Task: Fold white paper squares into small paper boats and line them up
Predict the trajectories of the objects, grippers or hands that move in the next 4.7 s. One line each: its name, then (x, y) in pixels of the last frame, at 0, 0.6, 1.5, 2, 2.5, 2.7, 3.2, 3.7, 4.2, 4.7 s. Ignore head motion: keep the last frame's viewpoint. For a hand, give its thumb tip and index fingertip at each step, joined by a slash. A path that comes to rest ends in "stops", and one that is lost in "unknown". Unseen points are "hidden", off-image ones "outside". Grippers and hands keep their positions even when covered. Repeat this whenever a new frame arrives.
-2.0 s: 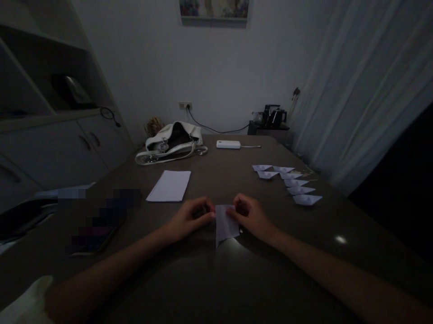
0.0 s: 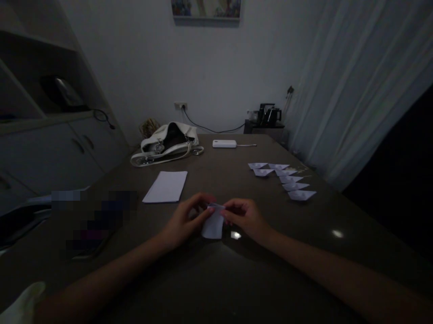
left hand: (213, 208)/(215, 202) (213, 209)/(210, 213) (213, 207)/(209, 209) (212, 208)/(212, 208) (214, 210)/(215, 204) (214, 209)/(213, 206) (216, 211)/(212, 214) (216, 210)/(211, 211) (217, 211)/(210, 221) (216, 212)/(207, 221)
right hand: (220, 212)/(220, 213) (220, 214)/(220, 214) (221, 210)/(224, 211) (221, 209)/(222, 207) (222, 208)/(222, 208) (221, 208)/(221, 207) (220, 211)/(221, 213) (220, 211)/(223, 220) stops

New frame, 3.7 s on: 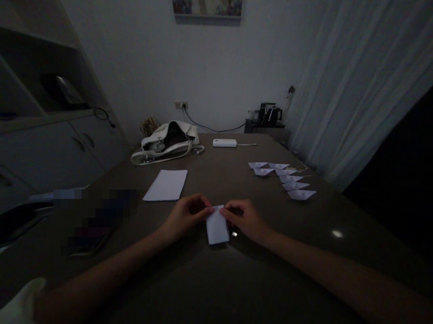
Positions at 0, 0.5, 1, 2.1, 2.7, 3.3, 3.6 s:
white paper sheet: (217, 225) (219, 225) (218, 225) (221, 218) (226, 226) (222, 240) (222, 246)
left hand: (216, 209)/(211, 210) (216, 210)/(210, 220) (216, 211)/(207, 220) (218, 218)/(209, 240) (222, 236)/(212, 251) (219, 242)/(202, 259) (219, 243)/(201, 257)
right hand: (219, 210)/(223, 219) (221, 208)/(226, 219) (221, 207)/(224, 219) (225, 201)/(228, 211) (220, 218)/(224, 215) (217, 227)/(224, 231) (217, 227)/(224, 231)

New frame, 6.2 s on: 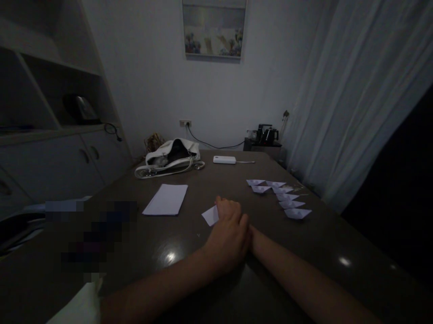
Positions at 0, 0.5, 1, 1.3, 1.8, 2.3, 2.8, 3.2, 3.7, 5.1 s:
white paper sheet: hidden (225, 227) (221, 225) (220, 223) (222, 224) (223, 234) (221, 240) (219, 246) stops
left hand: (252, 233)/(251, 229) (239, 231)/(233, 219) (224, 238)/(221, 214) (224, 235)/(218, 213) (226, 227)/(227, 222) (220, 220)/(223, 222) (213, 225)/(214, 225) (215, 237)/(211, 230) (211, 240)/(216, 238) unknown

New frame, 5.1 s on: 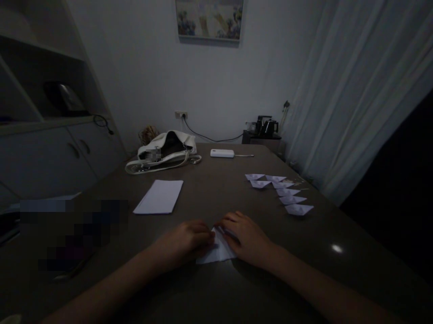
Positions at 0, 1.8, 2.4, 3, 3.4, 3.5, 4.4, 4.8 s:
right hand: (226, 234)/(216, 229) (225, 235)/(218, 234) (224, 235)/(221, 236) (218, 238)/(220, 236) (218, 240)/(220, 235) (218, 240)/(219, 235) (218, 240)/(217, 234) (226, 235)/(224, 222)

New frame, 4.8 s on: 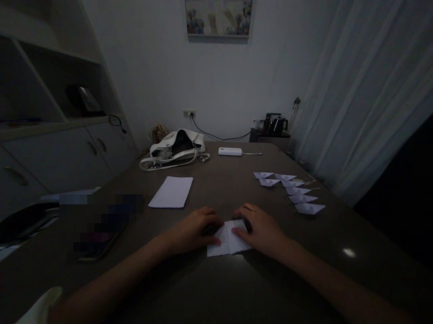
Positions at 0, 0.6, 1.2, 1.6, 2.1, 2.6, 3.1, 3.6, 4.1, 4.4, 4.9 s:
right hand: (235, 229)/(233, 218) (235, 228)/(235, 225) (230, 230)/(233, 222) (235, 235)/(229, 231) (233, 247)/(231, 239) (233, 251)/(234, 243) (233, 251)/(232, 242) (242, 222)/(234, 223) (234, 239)/(228, 233) stops

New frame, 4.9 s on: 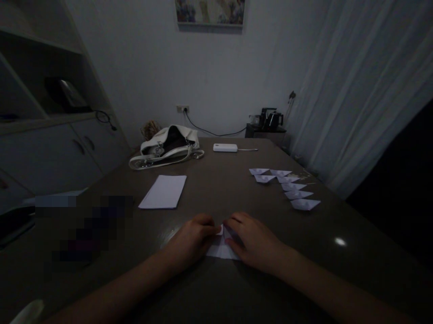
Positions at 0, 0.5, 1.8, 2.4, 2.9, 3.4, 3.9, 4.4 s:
left hand: (216, 234)/(222, 237) (216, 236)/(221, 236) (216, 241)/(220, 242) (217, 240)/(217, 246) (217, 244)/(216, 252) (220, 222)/(221, 223) (212, 239)/(207, 235) (215, 236)/(223, 237)

